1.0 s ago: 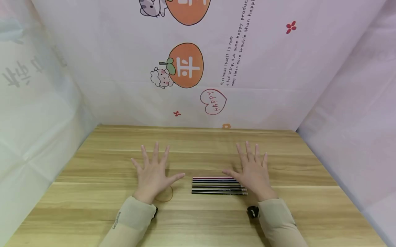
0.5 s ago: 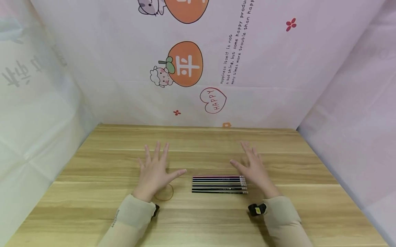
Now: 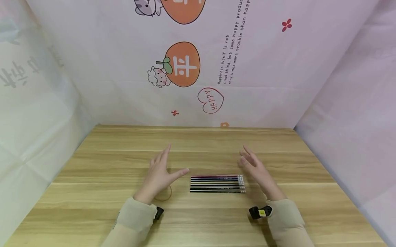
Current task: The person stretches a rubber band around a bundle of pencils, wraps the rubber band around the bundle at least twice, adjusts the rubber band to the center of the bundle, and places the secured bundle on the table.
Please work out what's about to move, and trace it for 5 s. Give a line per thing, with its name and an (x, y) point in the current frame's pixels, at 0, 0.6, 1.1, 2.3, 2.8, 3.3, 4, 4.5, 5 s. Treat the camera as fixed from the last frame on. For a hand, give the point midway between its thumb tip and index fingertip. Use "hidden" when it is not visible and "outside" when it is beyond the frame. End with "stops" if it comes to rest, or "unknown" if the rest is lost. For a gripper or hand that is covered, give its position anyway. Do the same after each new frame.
left hand: (183, 157) (193, 166) (204, 175) (201, 185) (201, 185) (202, 189) (200, 192) (201, 186) (202, 177)
right hand: (247, 152) (246, 159) (244, 164) (237, 180) (237, 182) (236, 185) (238, 190) (237, 183) (237, 179)

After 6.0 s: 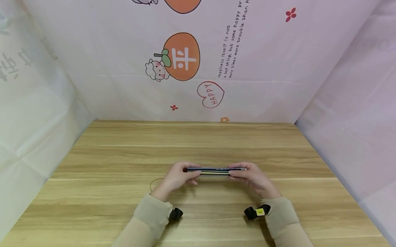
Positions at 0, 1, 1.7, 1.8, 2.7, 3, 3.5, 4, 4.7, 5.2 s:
yellow rubber band: (158, 186) (158, 186) (158, 186) (158, 186) (160, 188) (160, 187) (172, 166) (182, 164) (197, 170) (204, 170)
left hand: (205, 171) (200, 165) (177, 164) (175, 166) (169, 180) (169, 177) (178, 160) (186, 161) (206, 168) (213, 172)

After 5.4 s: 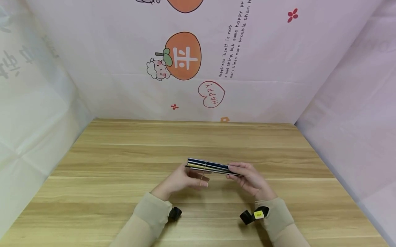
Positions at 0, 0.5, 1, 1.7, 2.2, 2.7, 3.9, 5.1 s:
bundle of pencils: (217, 167) (219, 172) (225, 179) (224, 175) (219, 172) (214, 163) (218, 154) (228, 177)
yellow rubber band: (203, 173) (209, 177) (207, 184) (200, 180) (202, 173) (202, 163) (208, 157) (214, 179)
left hand: (213, 177) (212, 182) (212, 183) (212, 177) (210, 171) (205, 159) (208, 171) (217, 171)
right hand: (232, 167) (235, 169) (242, 175) (237, 173) (229, 171) (230, 163) (234, 158) (248, 173)

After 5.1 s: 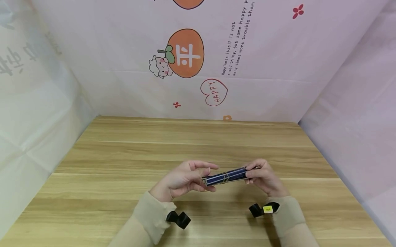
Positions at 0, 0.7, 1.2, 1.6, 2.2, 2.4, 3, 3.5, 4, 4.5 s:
bundle of pencils: (230, 176) (229, 175) (225, 169) (222, 166) (219, 168) stops
yellow rubber band: (217, 178) (214, 179) (209, 170) (208, 166) (206, 168) (203, 168) (201, 169) (204, 170) stops
left hand: (219, 170) (214, 174) (209, 167) (209, 167) (213, 171) (213, 171) (209, 174) (215, 174) (216, 177) (212, 176)
right hand: (251, 172) (246, 174) (238, 170) (239, 167) (233, 167) (229, 163) (227, 166) (224, 167) (220, 169) (223, 167)

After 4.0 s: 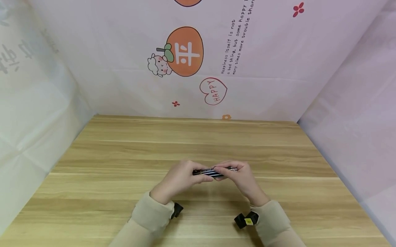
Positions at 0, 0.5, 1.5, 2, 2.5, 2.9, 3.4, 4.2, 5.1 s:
bundle of pencils: (215, 172) (216, 170) (216, 173) (214, 172) (212, 163) (214, 164) (213, 165) (209, 160) (208, 168)
yellow rubber band: (204, 172) (205, 170) (206, 175) (208, 173) (216, 163) (217, 164) (215, 165) (210, 160) (210, 168)
left hand: (216, 176) (212, 176) (221, 180) (212, 178) (201, 162) (201, 160) (200, 160) (193, 156) (189, 165)
right hand: (220, 168) (222, 166) (218, 170) (221, 167) (230, 161) (230, 158) (231, 162) (234, 155) (233, 164)

